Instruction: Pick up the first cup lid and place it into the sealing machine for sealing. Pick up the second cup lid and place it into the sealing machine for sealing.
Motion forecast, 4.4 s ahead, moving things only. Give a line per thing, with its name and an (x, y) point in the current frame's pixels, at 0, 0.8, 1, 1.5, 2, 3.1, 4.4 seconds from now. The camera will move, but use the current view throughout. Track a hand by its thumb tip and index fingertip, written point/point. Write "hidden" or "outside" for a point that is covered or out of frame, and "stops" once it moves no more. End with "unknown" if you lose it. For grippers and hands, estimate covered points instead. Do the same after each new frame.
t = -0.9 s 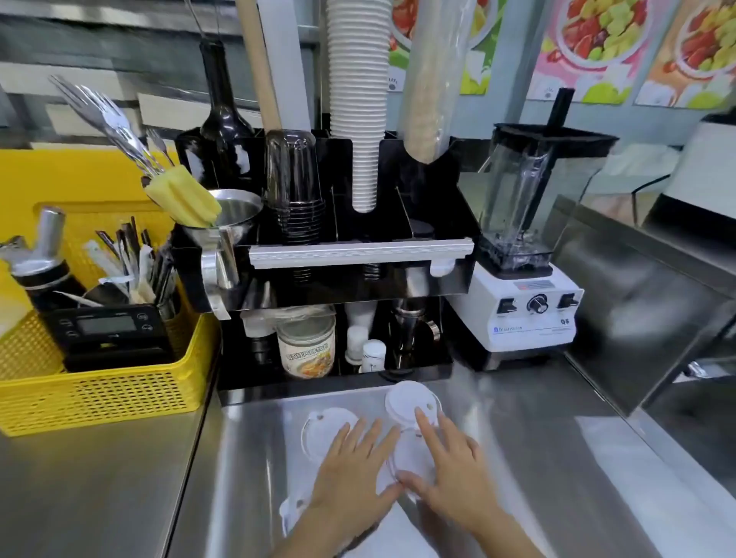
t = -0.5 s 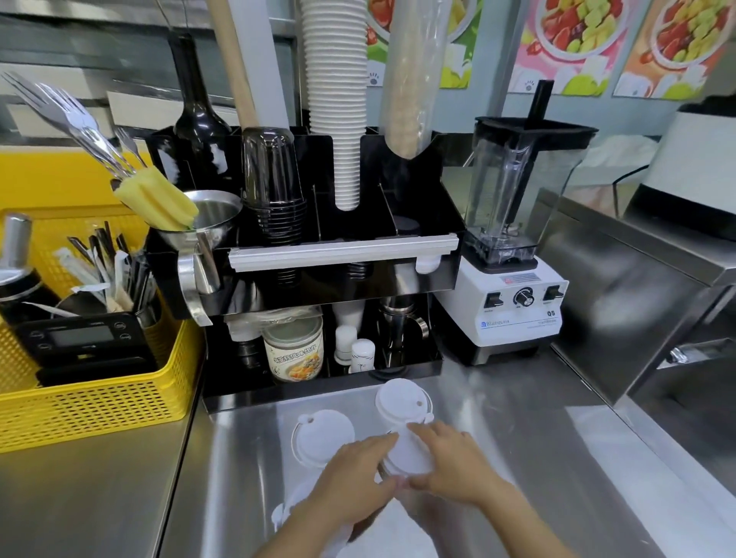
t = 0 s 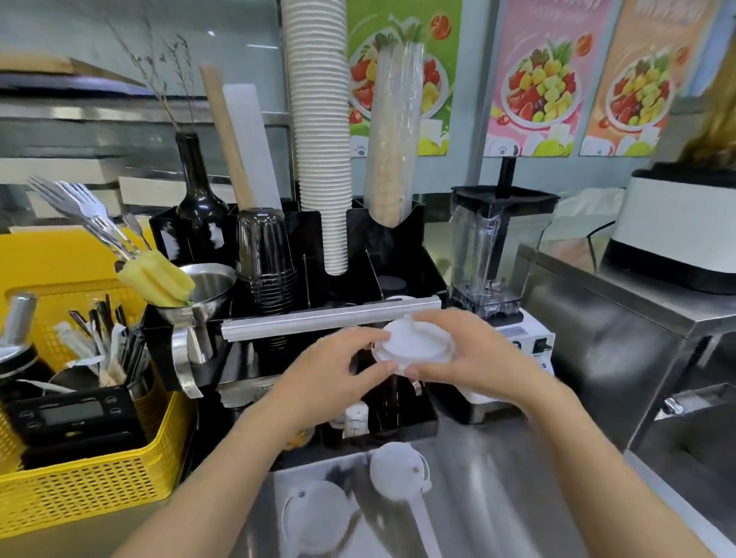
white plastic cup lid: (414, 343) (410, 271) (407, 282) (406, 293) (405, 299) (405, 299) hidden
white plastic cup lid: (398, 471) (398, 471) (398, 471) (398, 471) (398, 471) (400, 403) (408, 295)
left hand: (396, 361)/(396, 328) (396, 283)/(392, 277) (394, 285)/(396, 291) (408, 286)/(391, 309) (398, 407)/(396, 372) (403, 421)/(390, 394) (409, 288)/(397, 302)
right hand: (397, 370)/(398, 324) (395, 286)/(412, 260) (393, 290)/(411, 278) (410, 287)/(414, 301) (404, 390)/(415, 356) (405, 420)/(412, 390) (417, 285)/(415, 300)

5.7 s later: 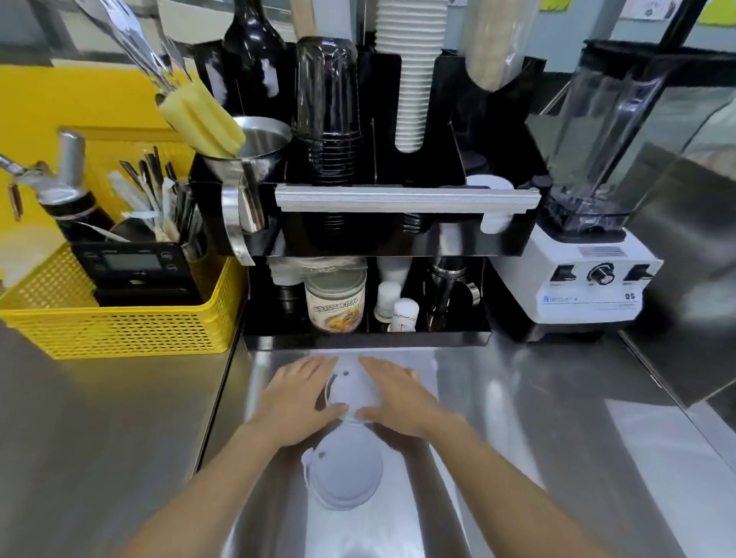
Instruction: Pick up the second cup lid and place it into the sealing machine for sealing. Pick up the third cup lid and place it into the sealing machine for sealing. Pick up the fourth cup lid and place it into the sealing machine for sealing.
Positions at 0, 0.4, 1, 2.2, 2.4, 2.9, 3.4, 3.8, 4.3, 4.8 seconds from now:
white plastic cup lid: (352, 389) (359, 390) (460, 225) (489, 170) (497, 174) (495, 184) (495, 184) (495, 184) hidden hidden
white plastic cup lid: (345, 465) (345, 465) (345, 465) (345, 465) (345, 465) (345, 465) (345, 462) (379, 348) (503, 157) (490, 166)
left hand: (348, 403)/(337, 352) (353, 406)/(341, 361) (446, 250)/(438, 191) (486, 170)/(466, 188) (497, 181)/(487, 169) (375, 369)/(371, 306) (347, 514)/(333, 430) (373, 385)/(369, 310) (496, 174)/(505, 103) (488, 175)/(496, 122)
right hand: (355, 405)/(360, 349) (355, 403)/(362, 357) (450, 257)/(465, 206) (496, 171)/(514, 196) (497, 172)/(491, 169) (366, 375)/(377, 301) (346, 498)/(348, 429) (384, 386)/(382, 321) (513, 173)/(523, 127) (497, 170)/(504, 134)

